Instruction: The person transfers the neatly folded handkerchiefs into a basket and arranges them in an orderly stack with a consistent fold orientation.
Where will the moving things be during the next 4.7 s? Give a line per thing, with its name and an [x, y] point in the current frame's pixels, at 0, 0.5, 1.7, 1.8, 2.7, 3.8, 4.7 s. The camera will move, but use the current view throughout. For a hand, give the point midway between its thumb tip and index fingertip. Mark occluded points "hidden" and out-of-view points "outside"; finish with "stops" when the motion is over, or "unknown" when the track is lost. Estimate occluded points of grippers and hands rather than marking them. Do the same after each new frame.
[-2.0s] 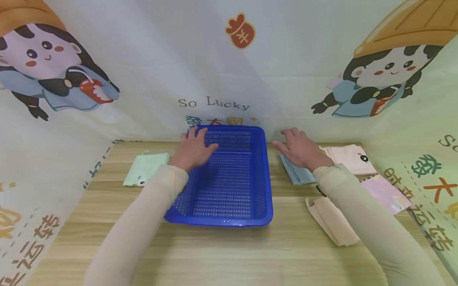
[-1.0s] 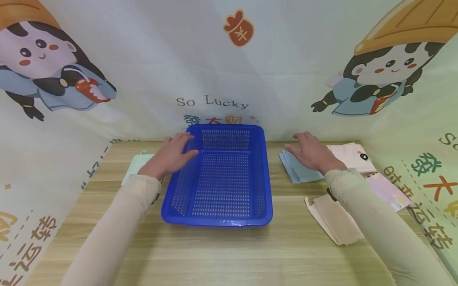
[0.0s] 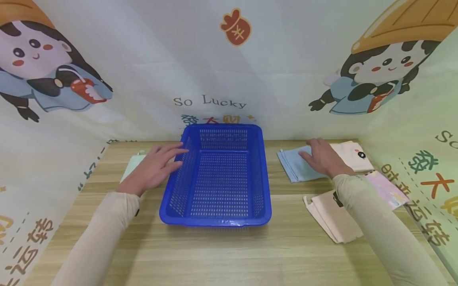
right hand: [293, 147] [299, 150] [302, 155] [302, 156] [303, 164] [304, 162] [300, 156]

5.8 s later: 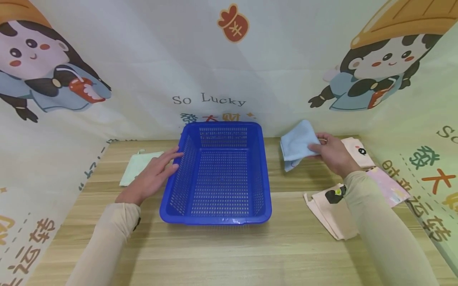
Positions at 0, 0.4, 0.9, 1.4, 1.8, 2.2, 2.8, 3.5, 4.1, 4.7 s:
light blue folded handkerchief: [298, 145] [296, 141] [293, 135] [286, 126] [275, 123] [266, 125] [253, 125] [240, 131] [230, 133] [223, 136]
right hand: [298, 141] [296, 136] [292, 130] [286, 122] [278, 120] [267, 122] [254, 121] [241, 127] [233, 129] [227, 132]

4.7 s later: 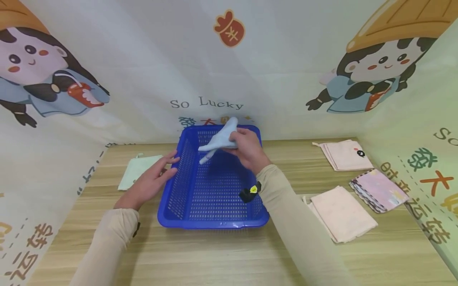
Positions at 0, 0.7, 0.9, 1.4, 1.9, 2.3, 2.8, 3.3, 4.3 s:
light blue folded handkerchief: [221, 139] [217, 143] [217, 144] [214, 149] [215, 153] [213, 153] [217, 162] [217, 163] [219, 166]
right hand: [225, 135] [221, 140] [220, 141] [218, 146] [216, 150] [215, 151] [219, 157] [223, 157] [218, 153]

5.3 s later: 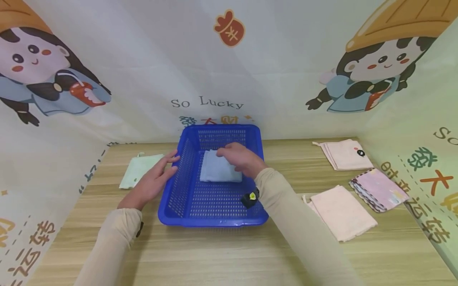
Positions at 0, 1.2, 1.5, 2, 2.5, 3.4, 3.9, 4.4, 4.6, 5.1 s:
right hand: [217, 150] [235, 136] [241, 138] [251, 142] [264, 148] [288, 161] [302, 169] [310, 178] [313, 182] [321, 187]

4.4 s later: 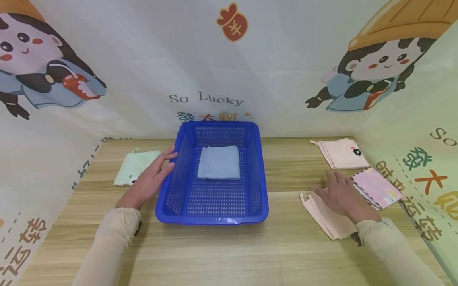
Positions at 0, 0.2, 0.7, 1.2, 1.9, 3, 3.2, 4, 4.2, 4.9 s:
plain pale pink folded handkerchief: [333, 214] [333, 214] [333, 214] [333, 214] [331, 208] [328, 204] [328, 203] [324, 199] [323, 197] [321, 185]
right hand: [308, 176] [311, 180] [319, 186] [325, 189] [322, 186] [327, 194] [325, 192] [323, 187] [321, 185] [317, 175]

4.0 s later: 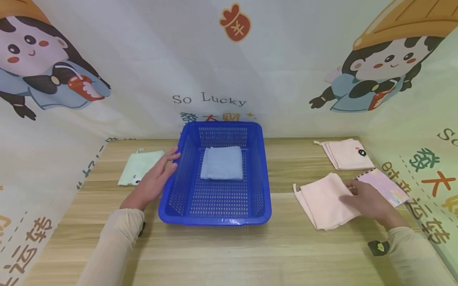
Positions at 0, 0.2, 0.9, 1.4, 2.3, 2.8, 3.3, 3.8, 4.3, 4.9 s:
plain pale pink folded handkerchief: [328, 201] [326, 198] [325, 187] [323, 176] [314, 157] [307, 149] [291, 139] [278, 137] [266, 131] [253, 130]
right hand: [327, 188] [325, 186] [321, 175] [319, 167] [312, 148] [305, 139] [292, 129] [280, 126] [270, 122] [256, 122]

